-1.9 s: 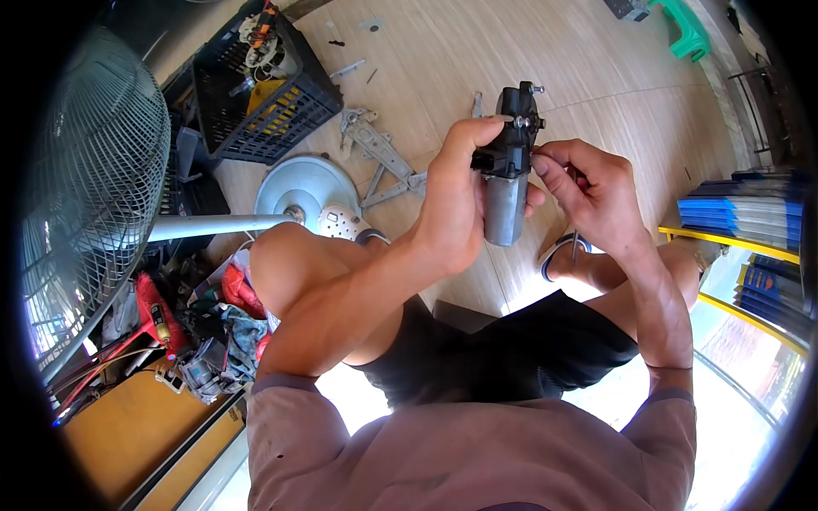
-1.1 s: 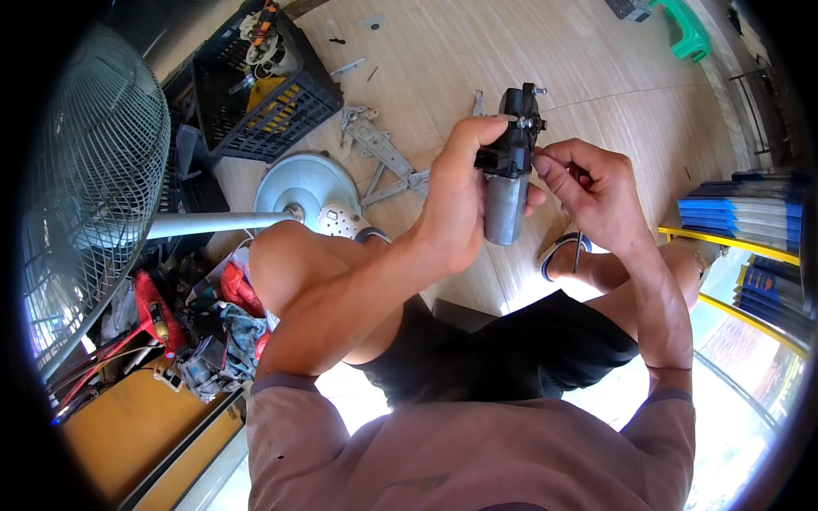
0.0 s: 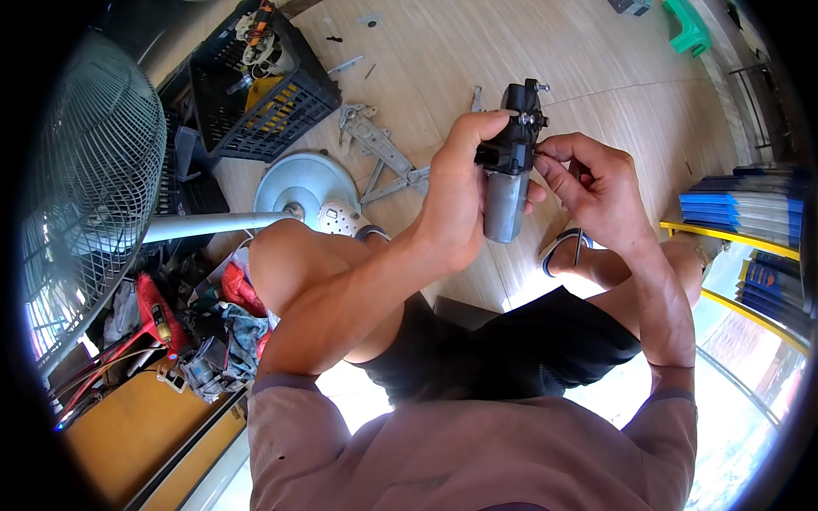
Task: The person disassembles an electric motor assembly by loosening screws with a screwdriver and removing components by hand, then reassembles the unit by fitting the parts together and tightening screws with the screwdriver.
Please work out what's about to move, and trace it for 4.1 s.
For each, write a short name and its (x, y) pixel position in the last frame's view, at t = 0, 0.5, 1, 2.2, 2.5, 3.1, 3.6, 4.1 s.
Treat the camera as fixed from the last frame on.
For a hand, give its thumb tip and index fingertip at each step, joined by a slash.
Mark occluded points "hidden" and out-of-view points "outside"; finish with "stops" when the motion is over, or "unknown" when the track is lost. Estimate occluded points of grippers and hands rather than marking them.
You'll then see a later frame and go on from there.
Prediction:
black and gray electric gear motor: (510, 162) (512, 159) (511, 161) (513, 160) (513, 159) (514, 162) (512, 166) (524, 179)
red-handled screwdriver: (580, 234) (581, 232) (582, 233) (581, 234) (581, 232) (581, 231) (592, 220) (586, 229)
left hand: (488, 111)/(535, 142) (488, 107)/(538, 138) (488, 110)/(537, 141) (488, 108)/(537, 138) (488, 106)/(538, 138) (491, 110)/(536, 142) (492, 114)/(538, 137) (520, 131)/(545, 159)
right hand: (546, 166)/(546, 156) (550, 163)/(548, 147) (547, 166)/(548, 152) (551, 165)/(549, 148) (552, 164)/(550, 148) (546, 163)/(549, 160) (568, 150)/(569, 134) (553, 161)/(556, 144)

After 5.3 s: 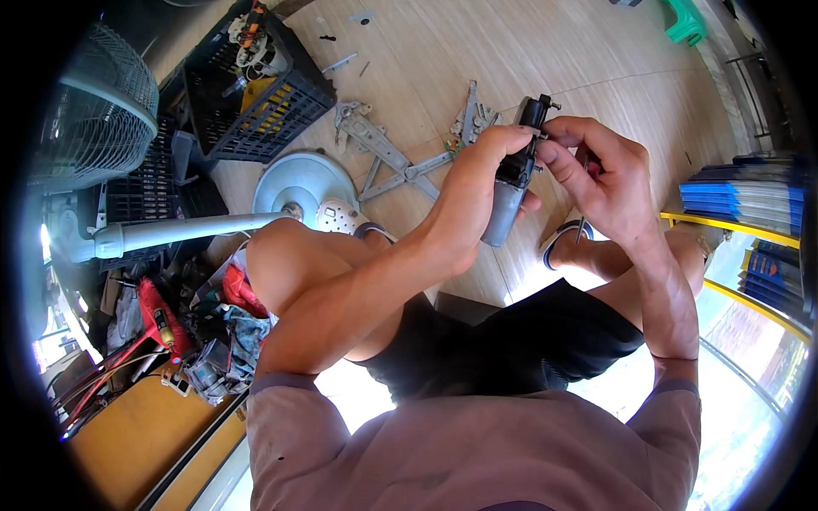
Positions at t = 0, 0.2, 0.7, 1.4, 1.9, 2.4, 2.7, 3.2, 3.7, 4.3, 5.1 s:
black and gray electric gear motor: (515, 172) (515, 173) (514, 173) (514, 173) (514, 173) (517, 180) (521, 177) (485, 209) (497, 202) (538, 121) (527, 130)
red-handled screwdriver: (583, 222) (581, 221) (579, 222) (579, 220) (583, 217) (583, 217) (583, 217) (563, 229) (563, 229) (582, 217) (576, 208)
left hand: (515, 127)/(537, 152) (516, 127)/(537, 152) (515, 126)/(539, 153) (516, 126)/(538, 154) (513, 129)/(539, 150) (521, 137)/(538, 159) (513, 124)/(540, 152) (483, 157)/(520, 157) (504, 157)/(529, 161) (561, 140)/(526, 96) (540, 131)/(519, 110)
right hand: (548, 150)/(552, 134) (546, 151)/(550, 136) (549, 151)/(550, 131) (549, 153)/(551, 134) (550, 143)/(551, 137) (549, 147)/(551, 142) (548, 127)/(548, 127) (515, 134)/(514, 133) (526, 133)/(525, 131) (569, 126)/(563, 133) (555, 127)/(551, 148)

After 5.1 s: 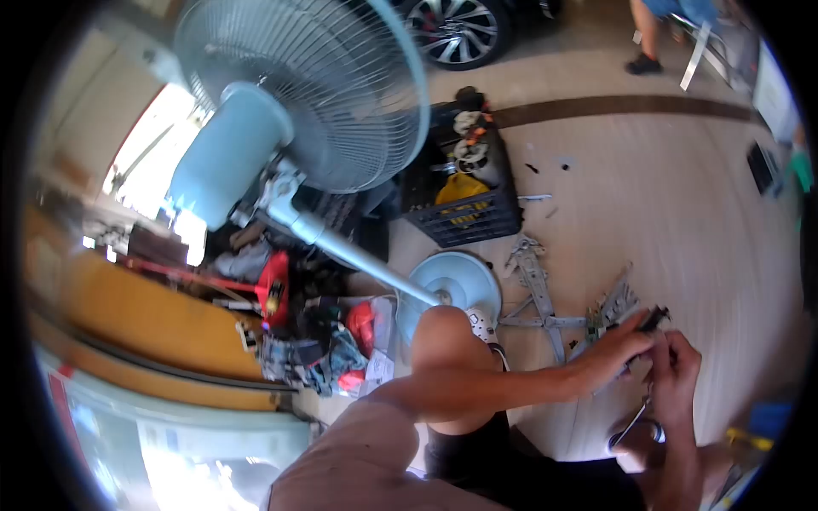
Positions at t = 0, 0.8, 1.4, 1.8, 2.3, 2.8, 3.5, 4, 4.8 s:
black and gray electric gear motor: (643, 332) (631, 353) (628, 352) (621, 355) (621, 351) (628, 354) (636, 334) stops
red-handled screwdriver: (647, 400) (644, 417) (645, 405) (641, 407) (644, 405) (649, 405) (653, 396) (646, 408) (648, 407)
left hand: (648, 337)/(646, 313) (642, 342)/(650, 324) (643, 335)/(651, 318) (634, 338)/(646, 319) (634, 334)/(646, 317) (641, 343)/(650, 317) (645, 376)/(644, 301) (641, 390)/(646, 300) (638, 384)/(643, 297)
right hand: (660, 336)/(652, 351) (652, 342)/(644, 355) (648, 341)/(650, 338) (642, 343)/(643, 338) (646, 332)/(638, 347) (650, 347)/(652, 342) (652, 349)/(656, 340) (666, 344)/(650, 357) (663, 346)/(647, 357)

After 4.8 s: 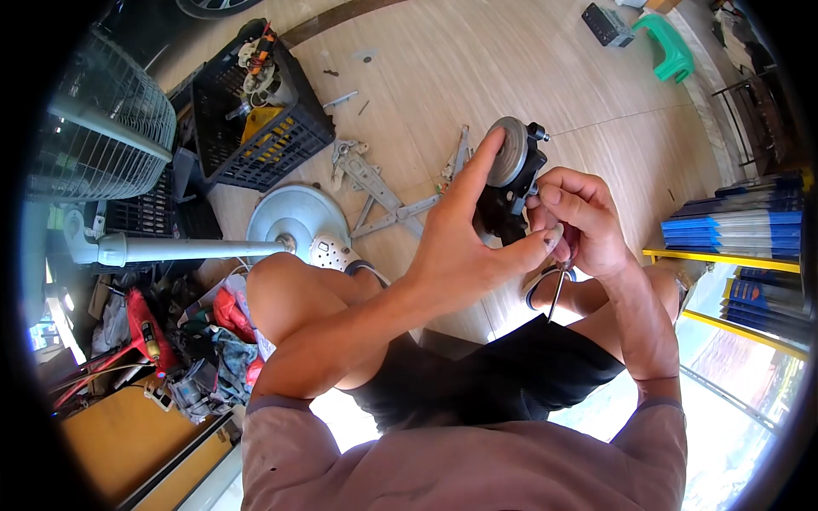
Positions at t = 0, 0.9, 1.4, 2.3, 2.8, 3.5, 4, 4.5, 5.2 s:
black and gray electric gear motor: (510, 187) (506, 190) (506, 190) (518, 203) (516, 201) stops
red-handled screwdriver: (565, 262) (561, 267) (563, 266) (576, 249) (579, 246) stops
left hand: (540, 240)/(498, 140) (541, 242)/(497, 144) (543, 238)/(501, 143) (546, 254)/(511, 156) (544, 253)/(509, 155) (545, 252)/(507, 160) (542, 251)/(504, 165) stops
right hand: (550, 187)/(534, 206) (551, 185)/(531, 203) (550, 186)/(531, 199) (568, 156)/(551, 168) (568, 158)/(553, 165) (561, 168)/(553, 167) (559, 163)/(551, 168) stops

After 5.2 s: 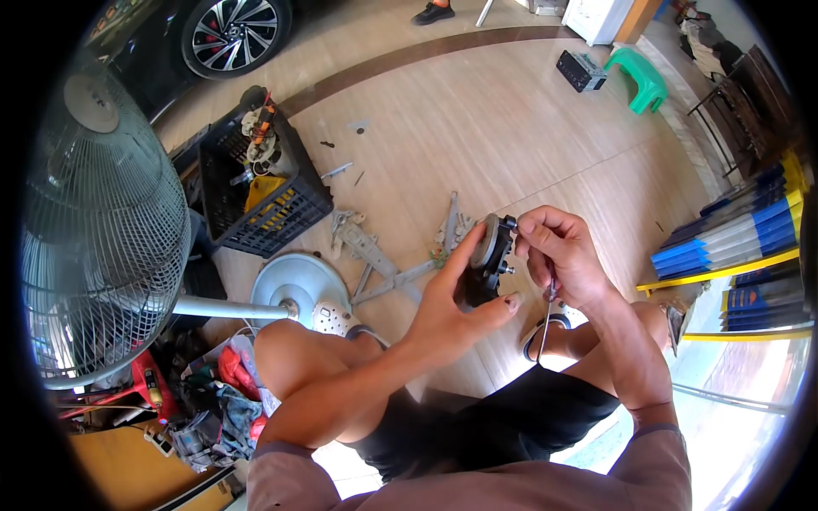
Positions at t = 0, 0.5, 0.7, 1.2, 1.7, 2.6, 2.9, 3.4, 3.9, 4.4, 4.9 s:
black and gray electric gear motor: (484, 263) (488, 262) (489, 259) (493, 257) (488, 271) (487, 278) (485, 280) (485, 283) (464, 280) (450, 275) (450, 272)
red-handled screwdriver: (552, 290) (552, 290) (552, 290) (559, 300) (563, 308) (560, 301) (559, 302) (562, 303) (567, 272) (556, 239) (586, 210)
left hand: (514, 302)/(481, 232) (511, 296)/(479, 233) (506, 292)/(477, 232) (502, 285)/(481, 233) (489, 277)/(492, 239) (479, 262)/(499, 244) (479, 262)/(499, 245) (475, 263)/(496, 240) (439, 246)/(487, 257) (420, 244)/(467, 252) (415, 244)/(464, 247)
right hand: (527, 220)/(521, 234) (521, 231)/(518, 231) (521, 232)/(517, 230) (518, 230)/(519, 223) (519, 236)/(521, 228) (520, 236)/(521, 225) (519, 235)/(520, 228) (522, 225)/(521, 237) (570, 232)/(560, 182) (588, 191)/(578, 178) (637, 202)/(632, 166)

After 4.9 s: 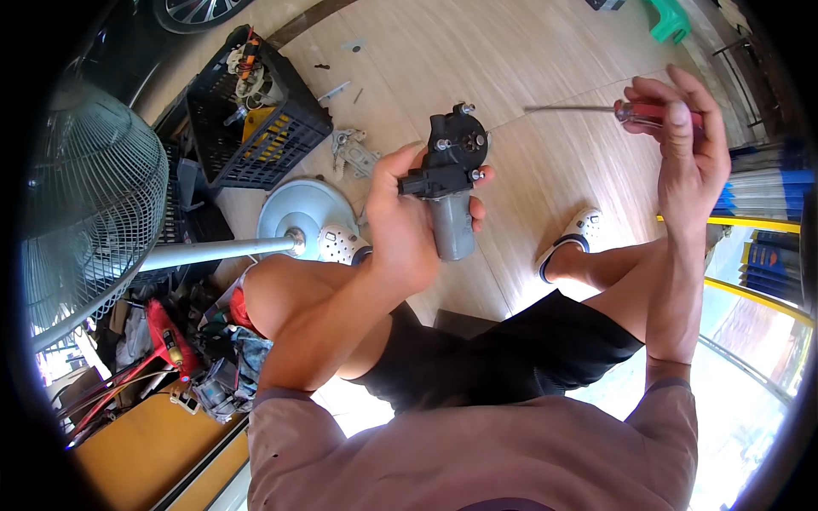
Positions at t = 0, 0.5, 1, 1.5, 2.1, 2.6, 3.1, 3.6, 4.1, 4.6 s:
black and gray electric gear motor: (450, 179) (457, 176) (455, 176) (456, 176) (457, 175) (447, 164) (440, 160) (446, 156) stops
red-handled screwdriver: (615, 111) (619, 123) (611, 119) (609, 118) (607, 105) (598, 98) (597, 91) (604, 99) stops
left hand: (406, 147)/(467, 150) (406, 144)/(471, 148) (404, 144)/(468, 148) (406, 146)/(472, 147) (432, 157)/(463, 125) (444, 171)/(437, 109) (440, 177)/(434, 110) (456, 187)/(433, 107) (462, 187)/(431, 104) (463, 186)/(432, 106)
right hand: (677, 108)/(668, 67) (718, 161)/(708, 119) (716, 157)/(703, 117) (712, 152)/(698, 111) (684, 125)/(699, 72) (689, 113)/(684, 69) (679, 107)/(667, 68) stops

